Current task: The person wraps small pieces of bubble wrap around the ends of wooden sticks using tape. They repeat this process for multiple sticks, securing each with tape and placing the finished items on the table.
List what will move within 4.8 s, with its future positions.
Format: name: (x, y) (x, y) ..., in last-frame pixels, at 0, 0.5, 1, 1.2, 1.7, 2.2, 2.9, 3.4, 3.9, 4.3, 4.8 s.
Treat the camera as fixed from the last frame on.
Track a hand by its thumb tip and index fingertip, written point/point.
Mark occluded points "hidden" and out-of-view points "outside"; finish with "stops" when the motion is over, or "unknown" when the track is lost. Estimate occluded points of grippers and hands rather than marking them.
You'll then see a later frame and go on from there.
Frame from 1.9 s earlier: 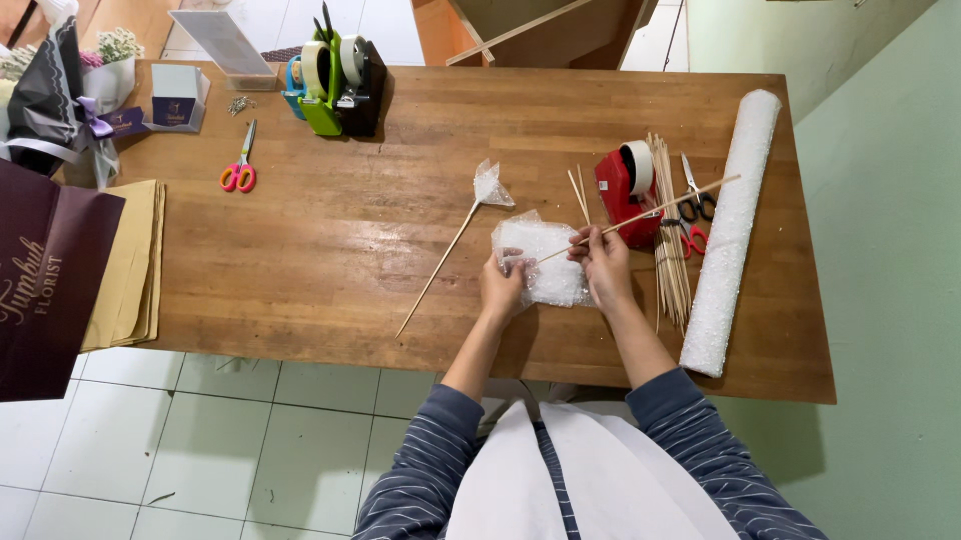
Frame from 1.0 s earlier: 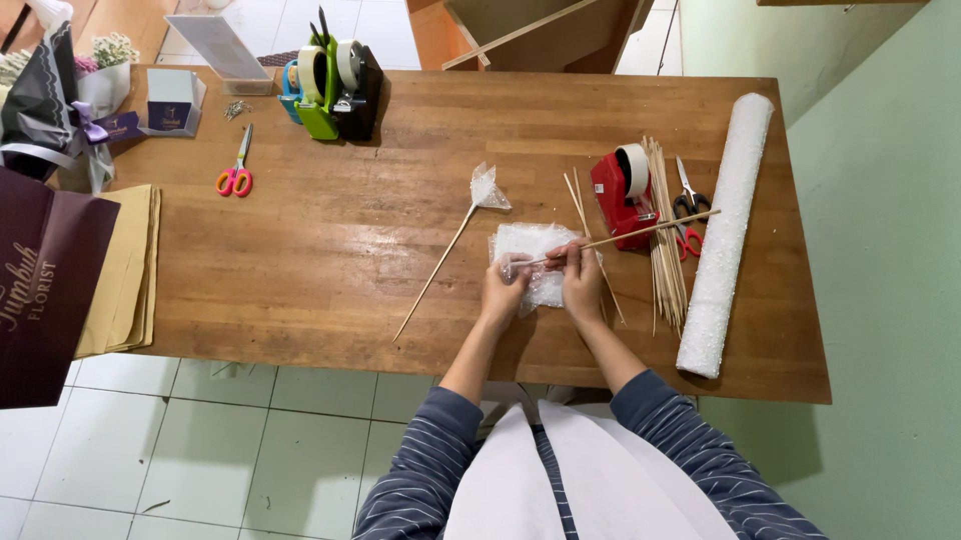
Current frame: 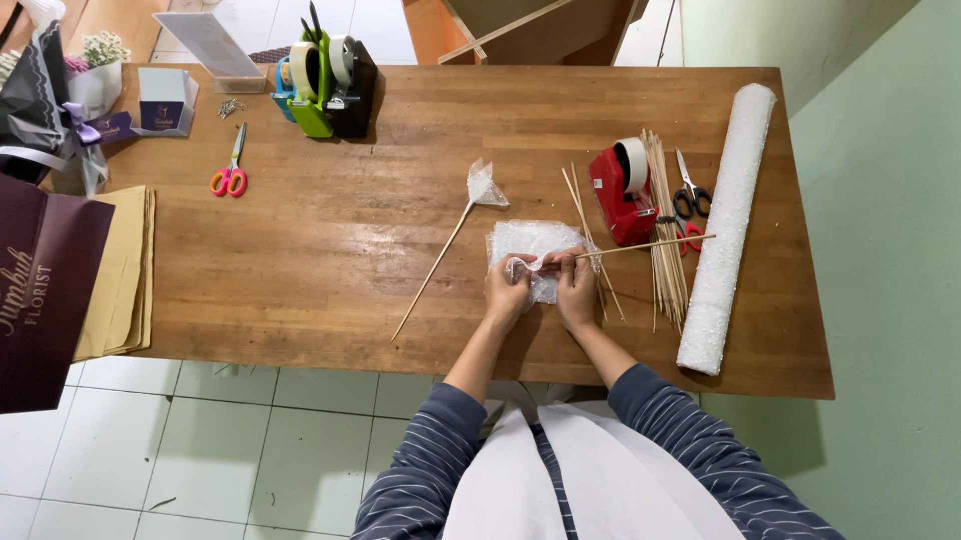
wooden stick: (619, 249) (621, 256) (622, 257) (626, 251) (614, 226) (573, 189) (555, 240) (544, 257) (525, 277) (537, 282) (538, 280)
small bubble wrap piece: (524, 270) (523, 267) (533, 268) (533, 261) (543, 257) (548, 263) (563, 260) (560, 266) (538, 232) (529, 229) (527, 223)
left hand: (531, 274)/(534, 259) (529, 267)/(524, 253) (537, 273)/(535, 249) (540, 268)/(524, 242) (524, 262)/(522, 244) (535, 263)/(531, 258) (546, 265)/(540, 262) (542, 266)/(539, 260) (533, 243)/(530, 239) (526, 241)/(518, 240) (523, 235)/(515, 239)
right hand: (569, 251)/(559, 258) (555, 256)/(551, 262) (548, 255)/(544, 262) (558, 251)/(550, 256) (570, 232)/(561, 240) (540, 243)/(540, 233) (564, 216)/(564, 216) (562, 218)/(564, 206) (562, 223)/(561, 222) (575, 220)/(559, 238) (527, 284)/(532, 271)

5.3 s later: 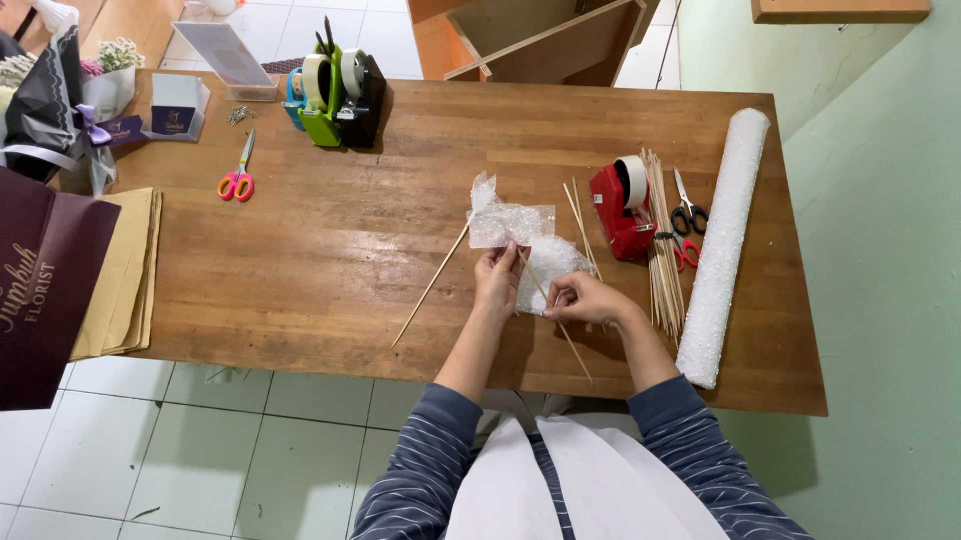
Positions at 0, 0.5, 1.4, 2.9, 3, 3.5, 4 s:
wooden stick: (547, 300) (564, 308) (567, 311) (572, 316) stops
small bubble wrap piece: (512, 226) (535, 233) (540, 230) (538, 234) stops
left hand: (514, 240)/(508, 239) (536, 246)/(525, 243) (544, 247)/(539, 250) (541, 244)/(533, 247) stops
right hand: (545, 324)/(549, 311) (537, 263)/(542, 257) (541, 248)/(550, 244) (538, 253)/(548, 249) stops

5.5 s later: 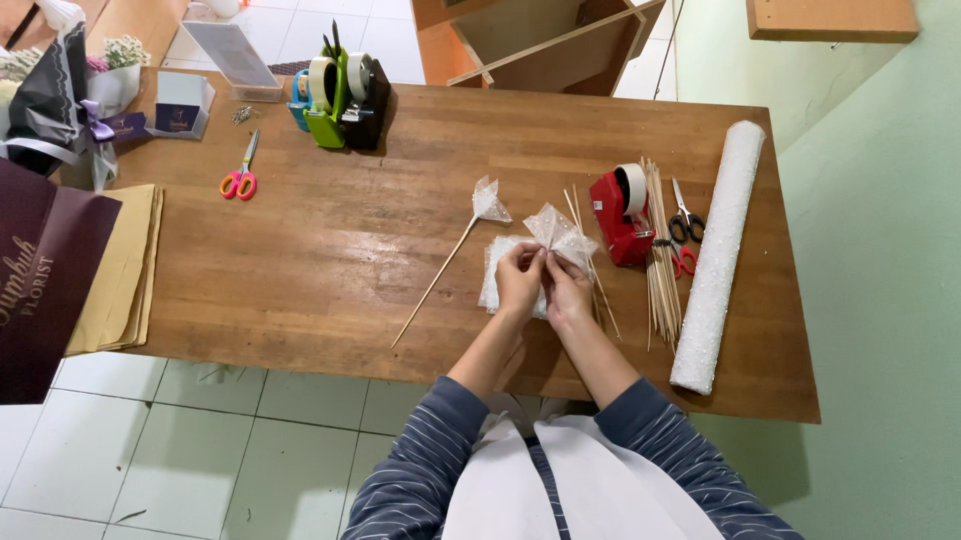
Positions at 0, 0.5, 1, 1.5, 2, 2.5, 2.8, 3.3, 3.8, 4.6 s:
wooden stick: hidden (503, 302) (490, 299) (488, 287) (490, 287) (497, 295) (501, 295) (489, 304) stops
small bubble wrap piece: (559, 239) (560, 238) (572, 246) (570, 245) (565, 237) (580, 247) (570, 244) (557, 275) stops
left hand: (544, 253)/(543, 246) (545, 256)/(545, 254) (549, 263)/(553, 260) (545, 259)/(544, 263) (535, 254)/(542, 256) (548, 263)/(553, 264) (541, 262)/(545, 264) (528, 272)/(525, 272) stops
right hand: (544, 248)/(549, 252) (547, 252)/(556, 253) (554, 255)/(550, 263) (552, 248)/(555, 255) (562, 251)/(554, 256) (559, 249)/(555, 243) (555, 247)/(561, 238) (622, 219)/(639, 225) (642, 236)/(652, 238) (637, 243)/(638, 247)

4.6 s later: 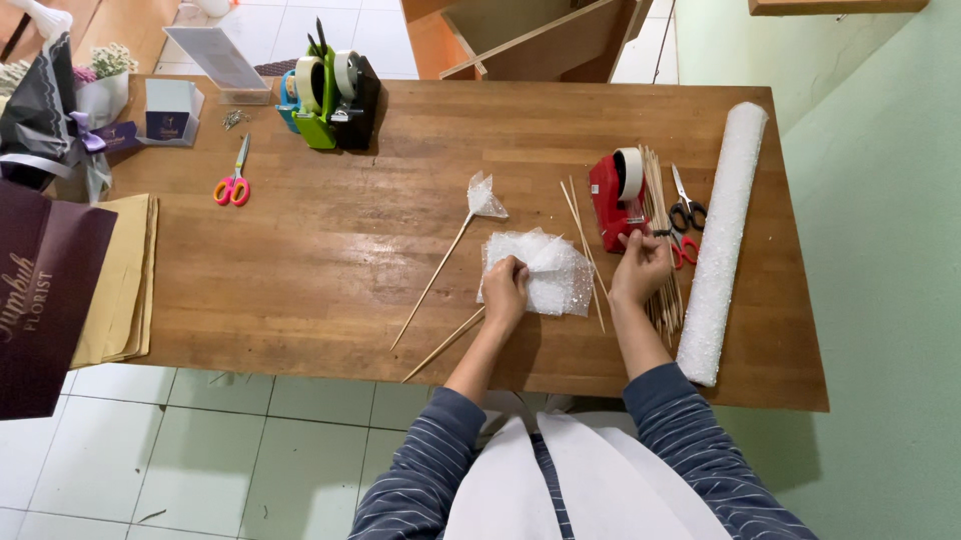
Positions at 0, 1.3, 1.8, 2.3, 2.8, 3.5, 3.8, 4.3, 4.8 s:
wooden stick: (490, 306) (492, 292) (504, 305) (505, 304) (502, 307) (500, 303) (492, 273) stops
small bubble wrap piece: (557, 273) (559, 259) (566, 233) (573, 239) (568, 242) (580, 255) (588, 229) (601, 232) (599, 239)
strip of clear tape: (637, 224) (587, 272) (548, 258) (550, 258) (547, 262) (556, 264) (561, 239) (572, 240) (571, 247)
left hand: (525, 271)/(522, 270) (537, 254)/(535, 255) (545, 254)/(549, 251) (540, 263)/(552, 257) (544, 258)/(548, 264) (556, 264)/(556, 272) (560, 243)/(553, 247) (575, 246)/(563, 236) (569, 252)/(564, 254)
right hand: (636, 235)/(637, 239) (595, 264)/(595, 267) (549, 255)/(553, 257) (549, 256)/(557, 264) (537, 256)/(549, 268) (540, 263)/(545, 255) (554, 226)/(562, 229) (572, 228)/(582, 239) (570, 236)/(579, 243)

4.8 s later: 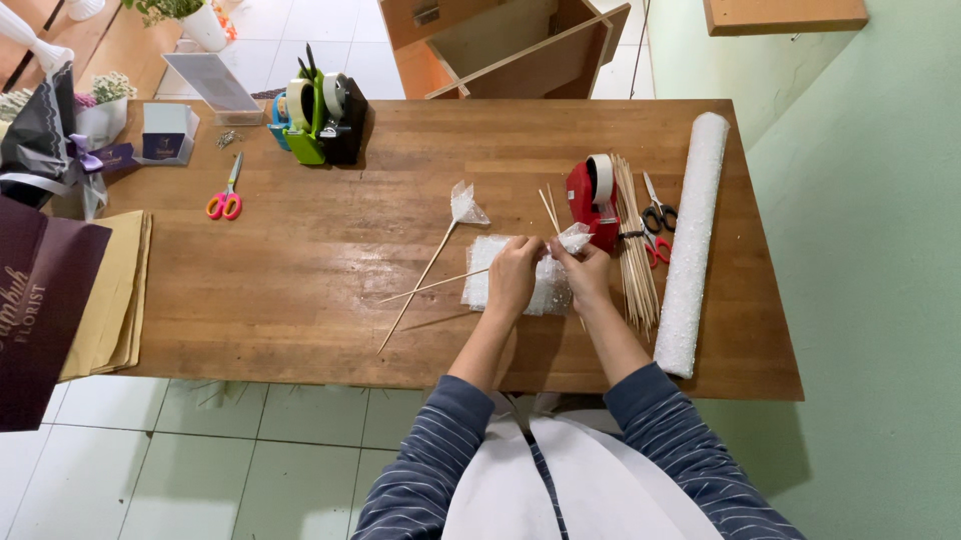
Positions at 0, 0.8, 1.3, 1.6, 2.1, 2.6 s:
wooden stick: (480, 272) (475, 269) (478, 272) (480, 285) (482, 312) (485, 308)
strip of clear tape: (548, 247) (547, 246) (550, 248) (544, 249) (537, 264) (537, 260)
left hand: (546, 252)/(541, 254) (549, 255)/(540, 257) (548, 253)/(541, 257) (542, 258)/(535, 258) (533, 251)/(539, 271) (526, 250)/(528, 255)
right hand: (546, 237)/(556, 244) (547, 235)/(559, 243) (546, 243)/(554, 239) (541, 244)/(552, 237) (528, 262)/(543, 248) (526, 254)/(545, 244)

